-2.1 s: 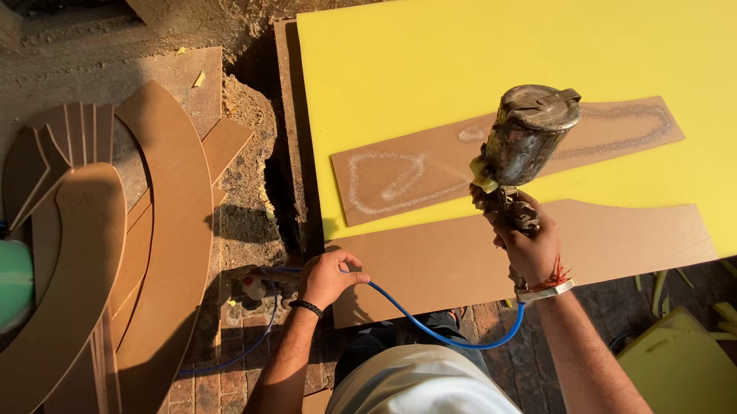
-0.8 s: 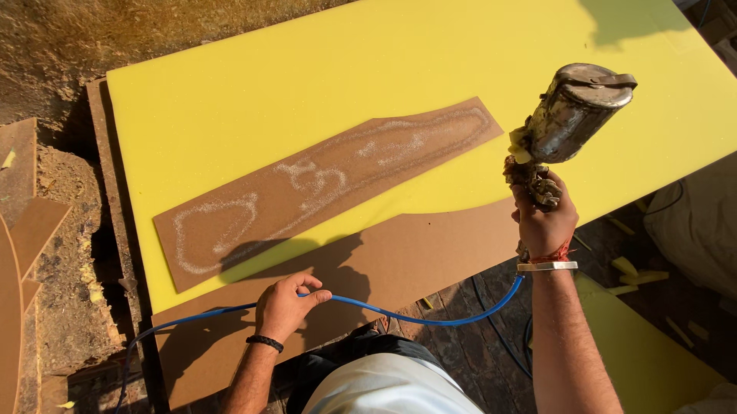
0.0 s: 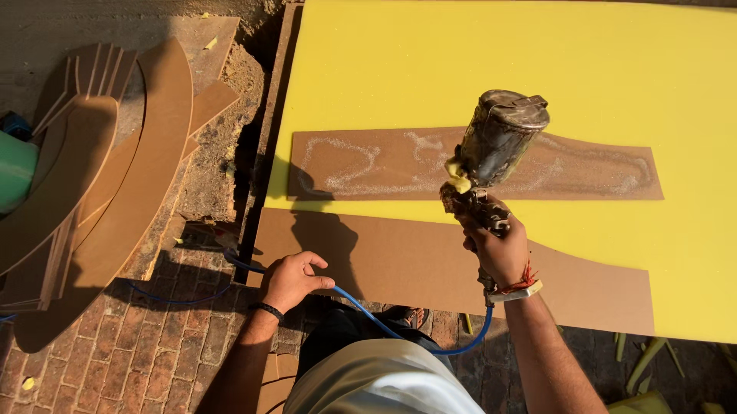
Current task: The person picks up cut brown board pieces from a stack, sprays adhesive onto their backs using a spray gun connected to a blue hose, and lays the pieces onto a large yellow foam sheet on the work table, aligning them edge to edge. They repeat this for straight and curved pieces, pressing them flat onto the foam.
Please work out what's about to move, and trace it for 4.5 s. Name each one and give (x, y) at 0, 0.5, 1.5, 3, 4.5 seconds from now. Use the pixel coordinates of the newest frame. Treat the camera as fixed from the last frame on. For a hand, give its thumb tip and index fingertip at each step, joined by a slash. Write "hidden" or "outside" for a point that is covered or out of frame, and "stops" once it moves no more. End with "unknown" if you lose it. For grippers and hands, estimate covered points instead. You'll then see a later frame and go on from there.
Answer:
metal spray gun with cup: (486, 175) (408, 168) (436, 191) (240, 167) (240, 167)
blue air hose: (374, 319) (340, 311) (322, 325) (281, 314) (281, 314)
long tapered brown board: (466, 164) (466, 164) (466, 164) (466, 164) outside
left hand: (332, 284)/(321, 268) (297, 280)/(289, 262) (269, 266)/(276, 254) (314, 218)/(311, 218) (470, 244)/(469, 225)
right hand: (465, 219)/(473, 202) (393, 212)/(402, 191) (411, 212)/(432, 205) (405, 252)/(413, 248) outside

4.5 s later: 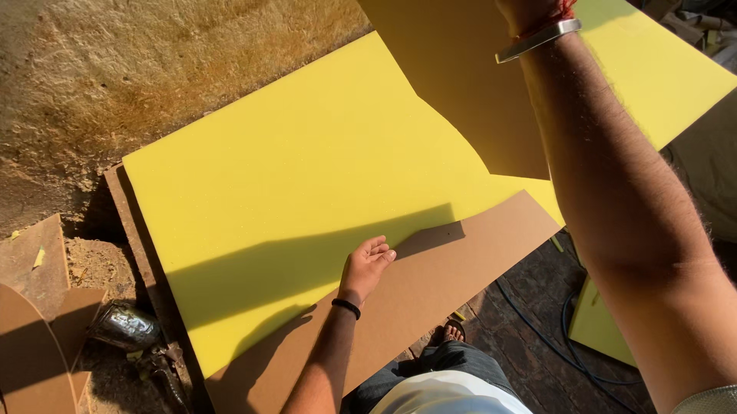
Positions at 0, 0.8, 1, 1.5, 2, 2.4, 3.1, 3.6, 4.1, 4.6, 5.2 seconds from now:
long tapered brown board: (472, 58) (729, 77) (715, 93) (659, 93) (644, 101) (643, 103) (651, 107) (647, 115) (643, 122) (626, 127) (700, 90)
left hand: (393, 249)/(384, 236) (547, 222)/(517, 207) (544, 223)/(506, 195) (534, 214)/(494, 189) (531, 218)/(487, 191) (529, 221)/(488, 185) (530, 243)/(506, 192) (540, 241)/(516, 190) (553, 238)/(525, 189) (538, 242)/(511, 198) (698, 105)/(687, 96)
right hand: outside outside outside (712, 97)/(706, 102) (691, 108)/(688, 112) (693, 107)/(690, 112) (672, 122)/(669, 127) (667, 127)/(665, 132) (674, 128)/(671, 133) (673, 132)/(669, 137) outside

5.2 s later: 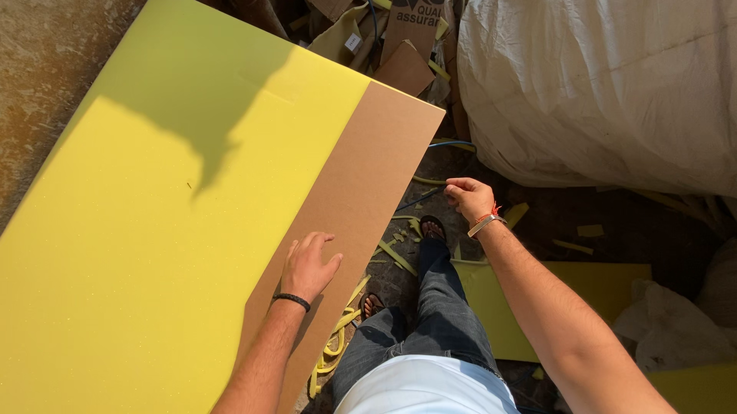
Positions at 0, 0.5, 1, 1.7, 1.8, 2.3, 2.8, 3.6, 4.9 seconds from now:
long tapered brown board: (325, 244) (316, 245) (311, 244) (305, 250) (305, 250) (309, 267) (304, 272) (303, 237) (303, 237)
left hand: (338, 257)/(328, 239) (442, 116)/(444, 85) (429, 119)/(430, 92) (433, 130)/(433, 97) (435, 131)/(432, 87) (349, 198)/(294, 191) (343, 221)/(285, 215) outside outside
right hand: (447, 186)/(446, 180) (435, 106)/(435, 98) (426, 120)/(428, 119) (426, 118)/(428, 115) (423, 115)/(425, 114) (407, 122)/(414, 113) (337, 99)/(350, 85) (249, 327)/(238, 315) outside

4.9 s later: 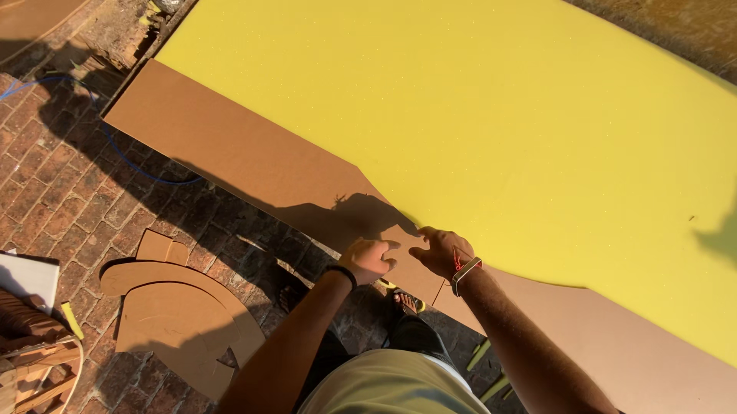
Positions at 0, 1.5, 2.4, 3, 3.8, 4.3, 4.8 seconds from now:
long curved brown board: (35, 23) (35, 23) outside (287, 161) (332, 145) (356, 131) (406, 108)
left hand: (393, 263)/(395, 245) (45, 61)/(34, 46) outside (151, 101)/(158, 83) (292, 94)/(300, 103) (303, 61)/(309, 67) (320, 9)/(331, 9)
right hand: (411, 252)/(420, 231) (89, 30)/(110, 36) outside (294, 184)/(307, 183) (307, 160)/(316, 161) (392, 209)/(399, 178) (443, 175)/(435, 157)

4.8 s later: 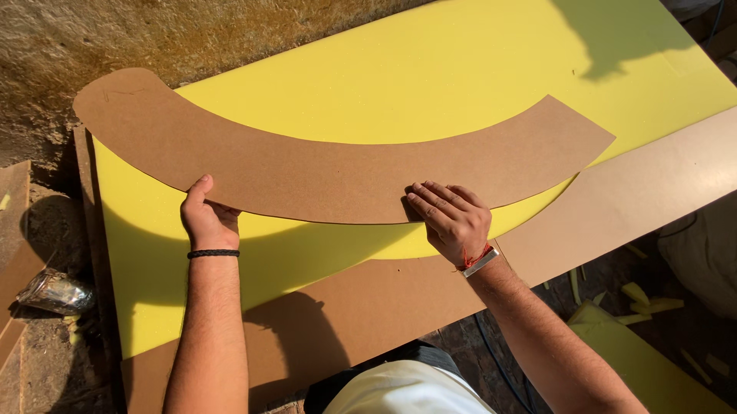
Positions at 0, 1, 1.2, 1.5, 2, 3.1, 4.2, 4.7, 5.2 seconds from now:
metal spray gun with cup: (75, 299) (75, 299) (85, 294) (100, 291) outside (207, 190) (402, 200) (524, 186) (435, 234)
blue air hose: outside outside outside outside outside (208, 386) (294, 365) (341, 330) (312, 380)
long curved brown board: (351, 182) (289, 228) stops
left hand: (207, 178)/(210, 168) (97, 324)/(95, 321) (82, 296)/(50, 303) (105, 276)/(51, 288) outside (150, 403)/(144, 404) (245, 359)/(236, 355) (303, 327)/(294, 328) (268, 362)/(262, 348)
right hand: (426, 198)/(410, 193) (238, 322)/(235, 316) (159, 353)/(156, 346) (161, 363)/(158, 354) (35, 389)/(69, 319) (185, 231)/(192, 230) (369, 231)/(376, 226) (481, 205)/(491, 206) (402, 266)/(407, 263)

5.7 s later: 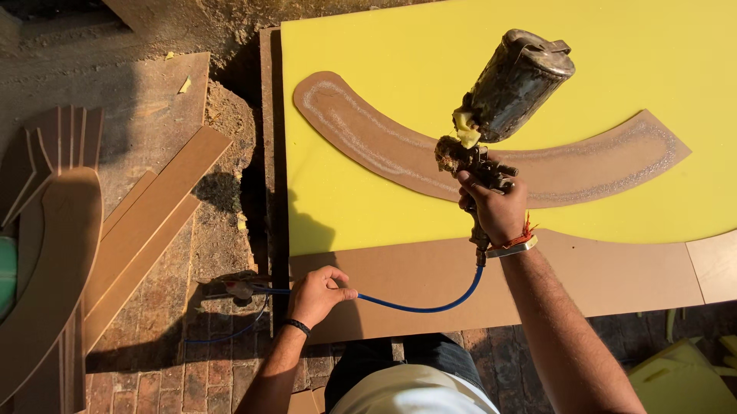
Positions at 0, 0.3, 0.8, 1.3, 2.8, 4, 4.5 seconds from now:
metal spray gun with cup: (495, 130) (545, 172) outside (555, 160) (250, 199) stops
blue air hose: (397, 307) (411, 328) (496, 310) (442, 318) (243, 314) stops
long curved brown board: (484, 176) (484, 176) (484, 176) (484, 176) (484, 176) (520, 141) (522, 67)
left hand: (355, 294)/(344, 282) (381, 308)/(369, 292) (451, 300)/(449, 292) (399, 295)/(399, 277) (289, 244)/(281, 232) (413, 160)/(410, 151) (596, 171)/(518, 145)
right hand: (461, 174)/(464, 173) (515, 207)/(518, 198) (721, 226)/outside (528, 197)/(528, 194) (453, 288)/(460, 275) (505, 161)/(516, 158) (535, 64)/(554, 63)

